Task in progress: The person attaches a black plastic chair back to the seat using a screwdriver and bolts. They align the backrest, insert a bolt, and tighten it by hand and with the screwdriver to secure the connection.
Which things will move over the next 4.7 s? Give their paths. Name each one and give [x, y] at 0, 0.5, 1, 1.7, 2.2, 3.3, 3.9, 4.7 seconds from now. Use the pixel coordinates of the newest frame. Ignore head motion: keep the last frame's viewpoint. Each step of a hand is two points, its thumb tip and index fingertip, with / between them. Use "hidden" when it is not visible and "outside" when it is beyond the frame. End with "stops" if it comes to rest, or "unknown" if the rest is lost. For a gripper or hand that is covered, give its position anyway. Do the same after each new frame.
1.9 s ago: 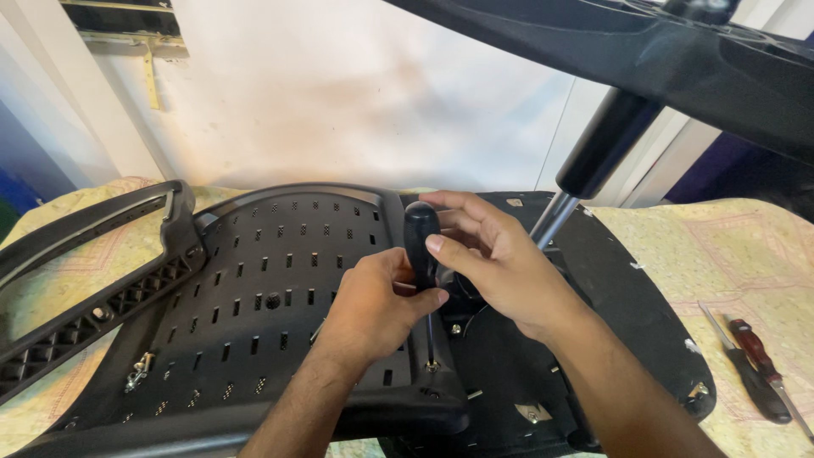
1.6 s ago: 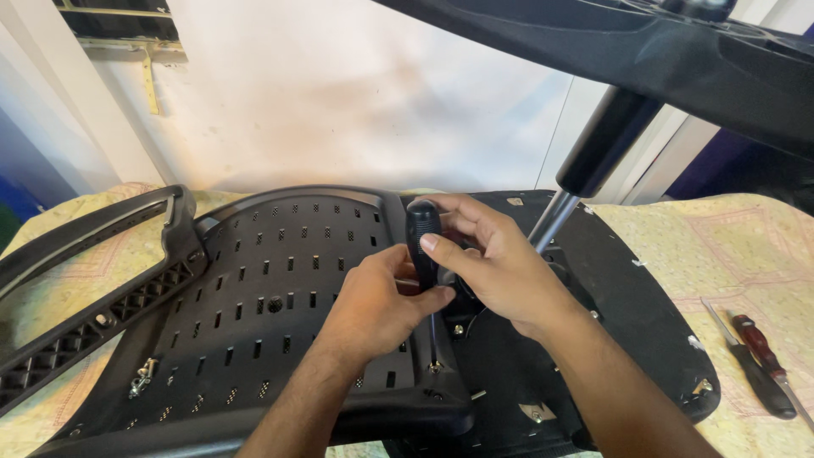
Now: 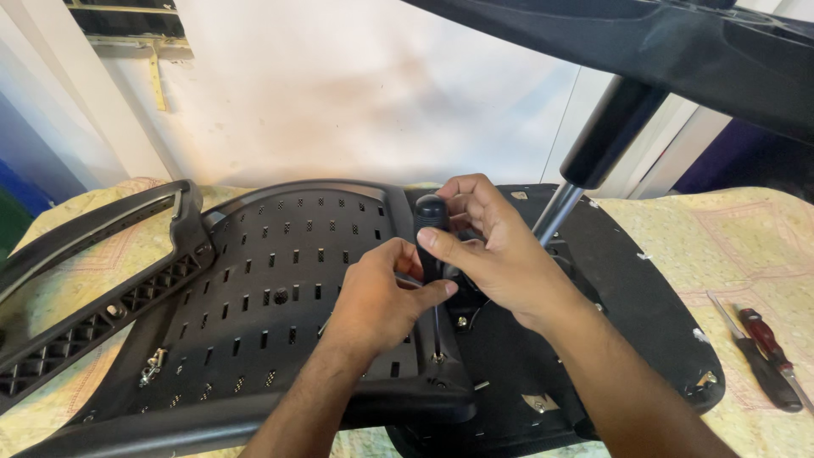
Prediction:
left hand: [454, 289]/[423, 281] [459, 288]/[423, 263] [448, 295]/[436, 281] [450, 289]/[442, 277] [448, 292]/[433, 279] [459, 293]/[428, 276] [456, 294]/[423, 285] [455, 293]/[435, 277]
right hand: [425, 235]/[433, 202] [431, 235]/[435, 205] [432, 226]/[424, 206] [437, 226]/[424, 207] [425, 232]/[416, 205] [422, 235]/[432, 206] [417, 234]/[425, 209] [426, 217]/[418, 198]

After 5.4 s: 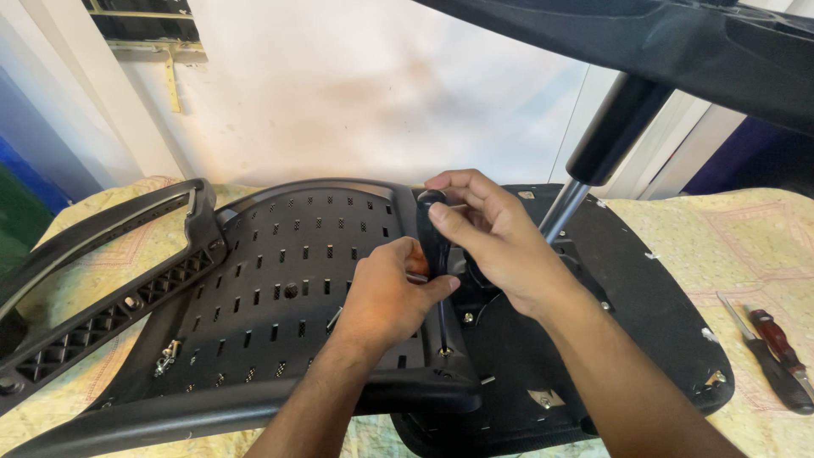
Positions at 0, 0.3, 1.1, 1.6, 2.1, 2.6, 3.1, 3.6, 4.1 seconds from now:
left hand: [456, 283]/[432, 273] [450, 283]/[436, 265] [460, 283]/[423, 258] [448, 285]/[438, 273] [443, 285]/[425, 280] [456, 288]/[427, 278] [460, 285]/[433, 276] [448, 289]/[439, 279] [450, 286]/[421, 272]
right hand: [431, 211]/[423, 194] [425, 218]/[421, 196] [422, 218]/[420, 198] [427, 217]/[417, 196] [437, 212]/[426, 182] [412, 234]/[420, 200] [418, 220]/[419, 199] [430, 224]/[425, 199] [436, 215]/[430, 181]

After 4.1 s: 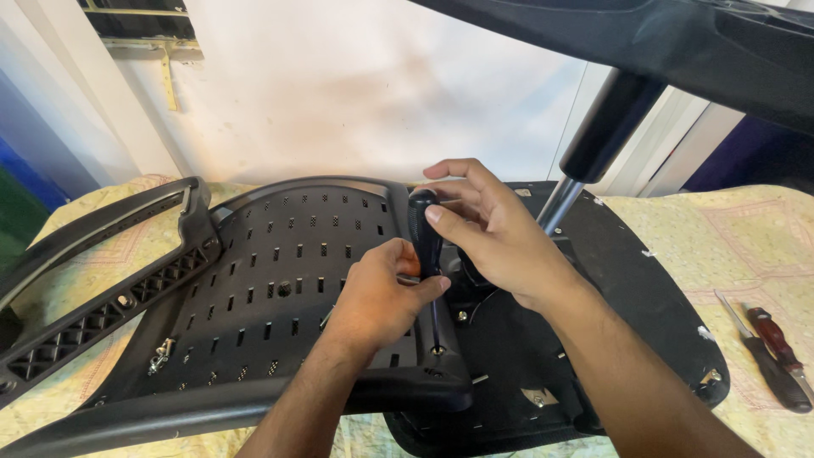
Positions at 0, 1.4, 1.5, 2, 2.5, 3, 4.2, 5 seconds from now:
left hand: [445, 285]/[417, 272] [454, 288]/[431, 270] [447, 288]/[429, 278] [460, 288]/[422, 276] [446, 288]/[436, 275] [448, 288]/[432, 279] [459, 284]/[425, 269] [454, 279]/[439, 258]
right hand: [430, 214]/[424, 181] [399, 229]/[417, 200] [414, 212]/[417, 191] [409, 223]/[421, 199] [417, 218]/[410, 193] [419, 213]/[417, 182] [409, 230]/[417, 198] [409, 229]/[427, 193]

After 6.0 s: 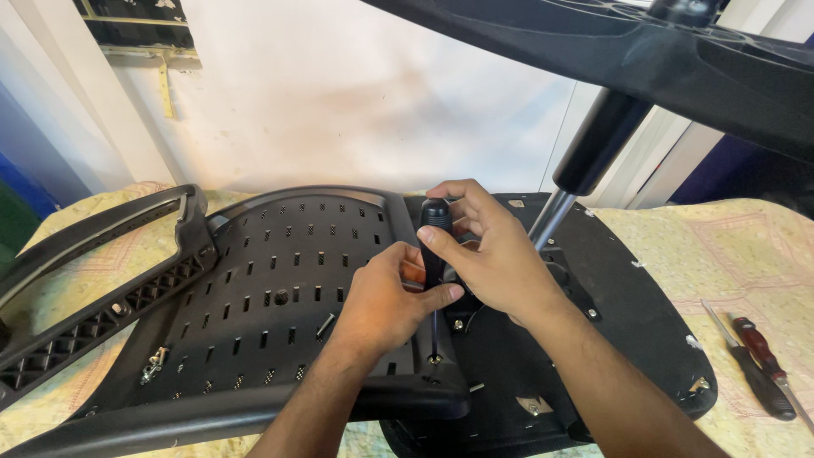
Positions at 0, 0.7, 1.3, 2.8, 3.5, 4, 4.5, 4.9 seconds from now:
left hand: [459, 292]/[426, 277] [449, 291]/[438, 278] [449, 289]/[437, 277] [470, 296]/[434, 282] [453, 288]/[449, 279] [457, 289]/[439, 280] [458, 288]/[443, 277] [460, 293]/[438, 280]
right hand: [421, 234]/[428, 199] [425, 232]/[433, 200] [442, 236]/[436, 200] [426, 239]/[444, 208] [439, 237]/[445, 207] [426, 227]/[444, 200] [426, 236]/[440, 205] [425, 238]/[450, 205]

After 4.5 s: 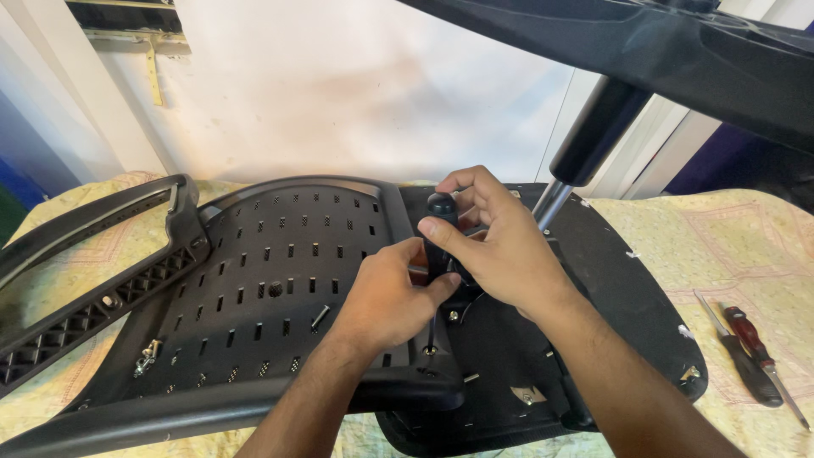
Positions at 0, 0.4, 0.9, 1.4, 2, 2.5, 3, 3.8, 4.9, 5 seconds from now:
left hand: [455, 280]/[441, 268] [458, 284]/[435, 272] [461, 286]/[438, 270] [449, 287]/[439, 279] [454, 287]/[433, 271] [448, 287]/[441, 275] [454, 289]/[432, 277] [458, 293]/[428, 282] [454, 290]/[430, 277] [456, 288]/[441, 272]

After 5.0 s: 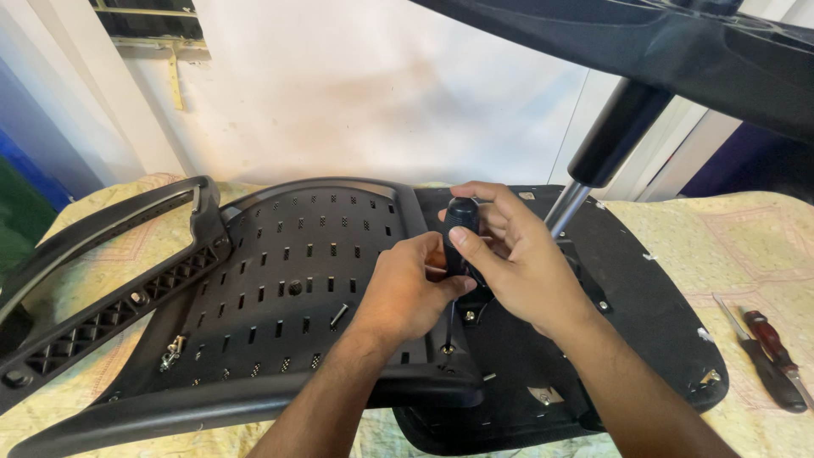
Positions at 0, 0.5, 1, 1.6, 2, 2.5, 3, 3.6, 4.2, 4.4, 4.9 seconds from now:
left hand: [471, 284]/[456, 269] [484, 286]/[459, 266] [475, 283]/[469, 265] [468, 289]/[462, 274] [484, 290]/[453, 266] [471, 284]/[461, 275] [473, 283]/[447, 275] [468, 282]/[462, 270] [463, 282]/[447, 277] [458, 283]/[453, 269] [462, 284]/[438, 260]
right hand: [452, 234]/[452, 194] [444, 242]/[464, 196] [452, 235]/[457, 194] [466, 229]/[468, 188] [446, 241]/[465, 203] [454, 237]/[465, 199] [442, 230]/[460, 192] [437, 234]/[459, 194] [446, 234]/[447, 184] [433, 236]/[449, 186] [424, 238]/[458, 192]

